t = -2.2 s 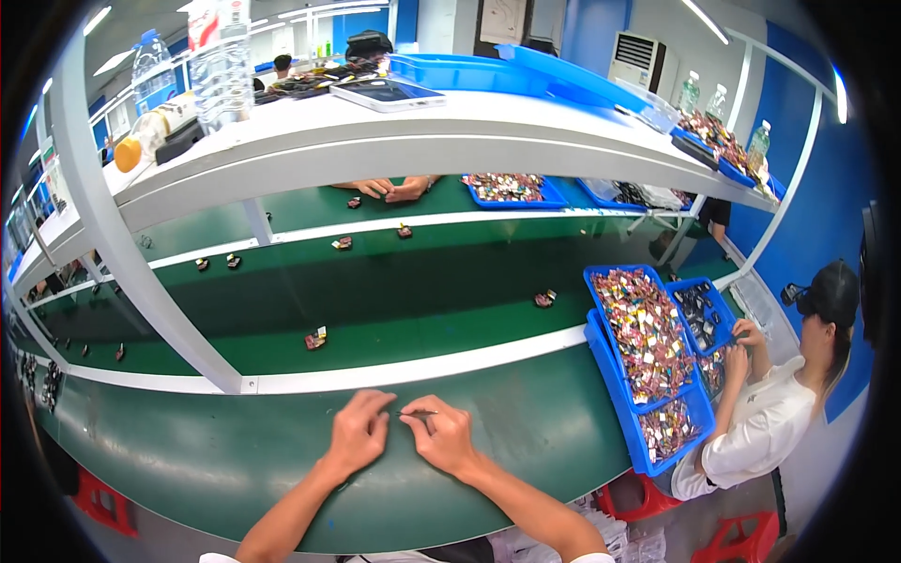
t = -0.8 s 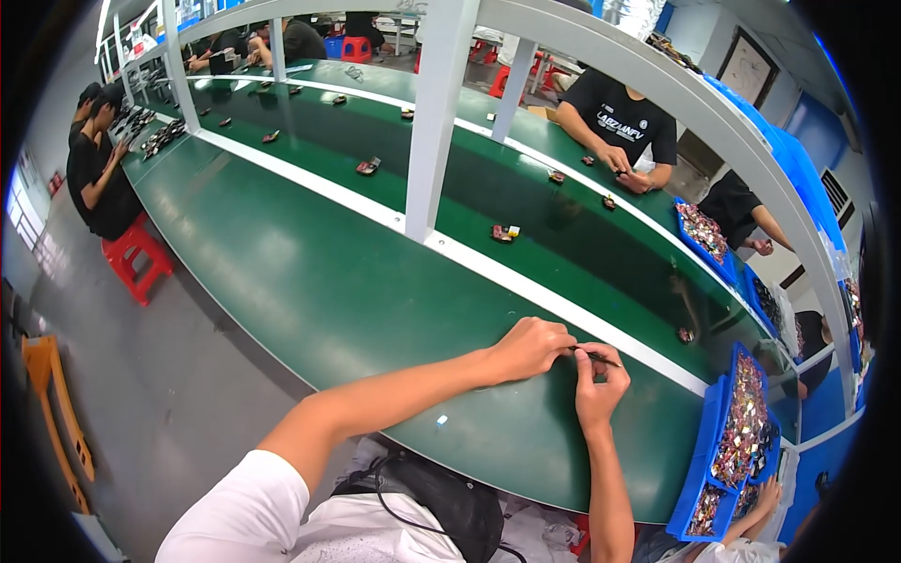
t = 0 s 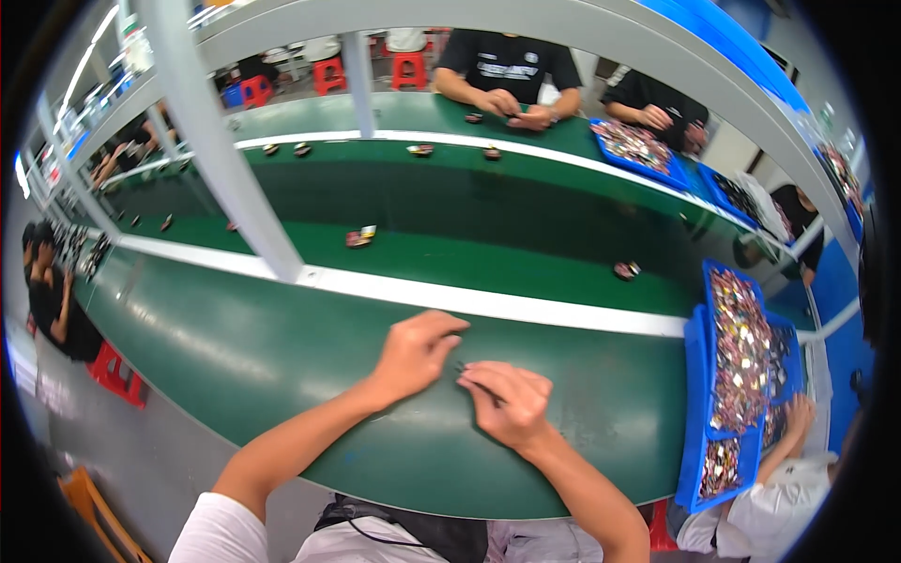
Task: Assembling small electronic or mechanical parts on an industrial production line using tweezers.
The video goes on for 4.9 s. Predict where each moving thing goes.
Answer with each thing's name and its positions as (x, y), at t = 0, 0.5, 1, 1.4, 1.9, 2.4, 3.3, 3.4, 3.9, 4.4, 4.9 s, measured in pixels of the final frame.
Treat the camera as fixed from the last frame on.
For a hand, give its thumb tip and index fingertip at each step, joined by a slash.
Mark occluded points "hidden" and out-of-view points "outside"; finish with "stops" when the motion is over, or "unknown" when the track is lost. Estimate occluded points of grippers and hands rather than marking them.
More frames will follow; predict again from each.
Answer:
black tweezers: (480, 386) (470, 372) (452, 373) (444, 375) (448, 381) (463, 382) (519, 346) (518, 345) (519, 342) (487, 347) (487, 347)
small black circuit assembly with yellow-taped battery: (626, 269) (626, 269) (607, 264) (594, 263) (538, 279) (479, 319) (485, 371) (485, 369) (491, 376) (501, 384) (476, 378)
left hand: (452, 338)/(461, 322) (503, 259)/(507, 259) (598, 257)/(582, 254) (583, 256)/(569, 252) (512, 272)/(506, 271) (458, 317)/(456, 307) (482, 366)/(486, 359) (485, 366)/(487, 359) (498, 375)/(496, 365) (506, 385)/(505, 374) (495, 379)/(490, 375)
right hand: (468, 375)/(472, 374) (462, 366)/(473, 362) (450, 373)/(461, 367) (445, 378)/(452, 372) (445, 382)/(454, 376) (452, 378)/(461, 373) (506, 341)/(504, 339) (506, 342)/(504, 340) (522, 337)/(517, 342) (576, 328)/(580, 329) outside

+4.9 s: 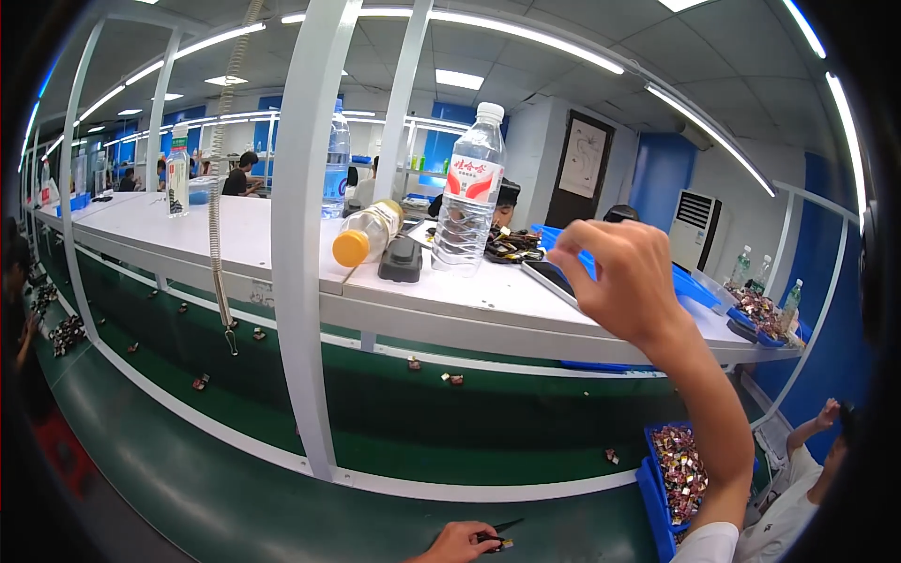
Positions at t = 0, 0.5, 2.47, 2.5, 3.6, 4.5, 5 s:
black tweezers: (504, 526) (504, 526) (504, 526) (504, 526) (504, 526) (570, 501) (555, 502)
small black circuit assembly with yellow-taped battery: (496, 543) hidden (495, 547) (495, 546) (491, 541) (515, 536) (503, 529)
right hand: (563, 260)/(576, 260) (475, 234)/(474, 218) (596, 477)/(597, 480) (594, 474)/(596, 479) (574, 501)/(567, 505) (559, 504)/(549, 504) (554, 507)/(549, 504)

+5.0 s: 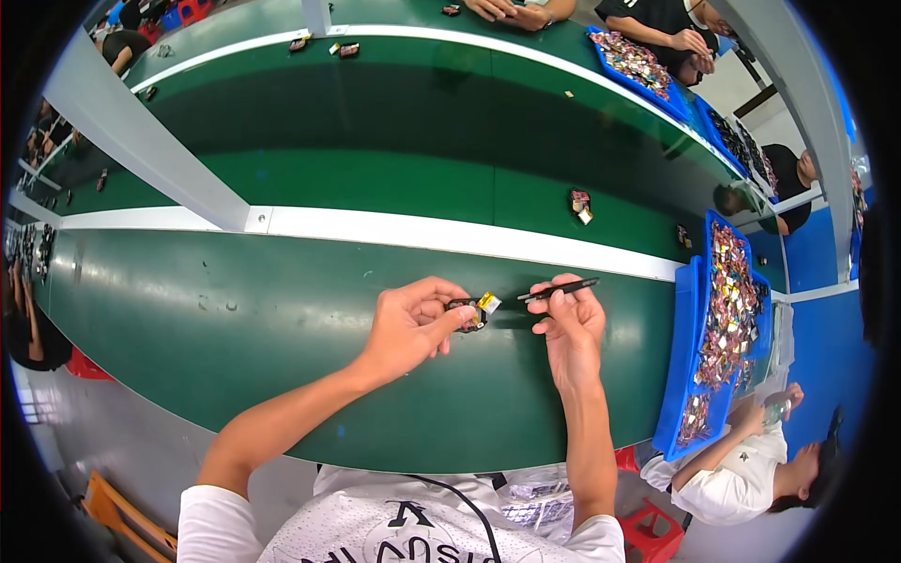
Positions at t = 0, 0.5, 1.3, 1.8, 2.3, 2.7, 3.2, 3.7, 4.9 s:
black tweezers: (559, 290) (536, 335) (523, 329) (530, 319) (532, 331) (538, 323) (533, 343) (532, 343) (525, 338)
left hand: (467, 311)/(466, 302) (468, 318)/(466, 306) (471, 319)/(467, 306) (472, 323)/(474, 303) (463, 313)/(477, 297) stops
right hand: (556, 290)/(551, 280) (509, 338)/(519, 327) (503, 331)/(513, 326) (509, 327)/(518, 318) (504, 333)/(517, 324) (514, 326)/(527, 318) (496, 336)/(510, 335) (495, 336)/(507, 335) (499, 335)/(512, 327)

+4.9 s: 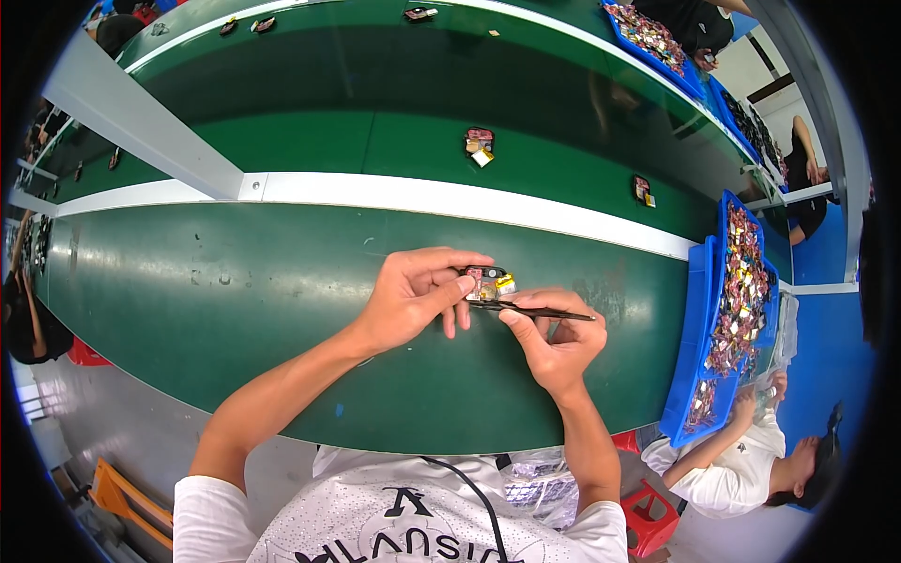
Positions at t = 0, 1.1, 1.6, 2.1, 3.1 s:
black tweezers: (535, 311) (519, 328) (543, 317) (530, 315) (551, 290)
small black circuit assembly with yellow-taped battery: (486, 286) (487, 283) (500, 274) (494, 271) (388, 137)
left hand: (470, 283)/(488, 264) (479, 286)/(489, 265) (492, 273)/(499, 257) (488, 269)/(493, 255) (389, 125)/(384, 117)
right hand: (507, 308)/(521, 298) (497, 311)/(501, 316) (514, 306)/(522, 308) (507, 302)/(512, 309) (529, 282)/(541, 277)

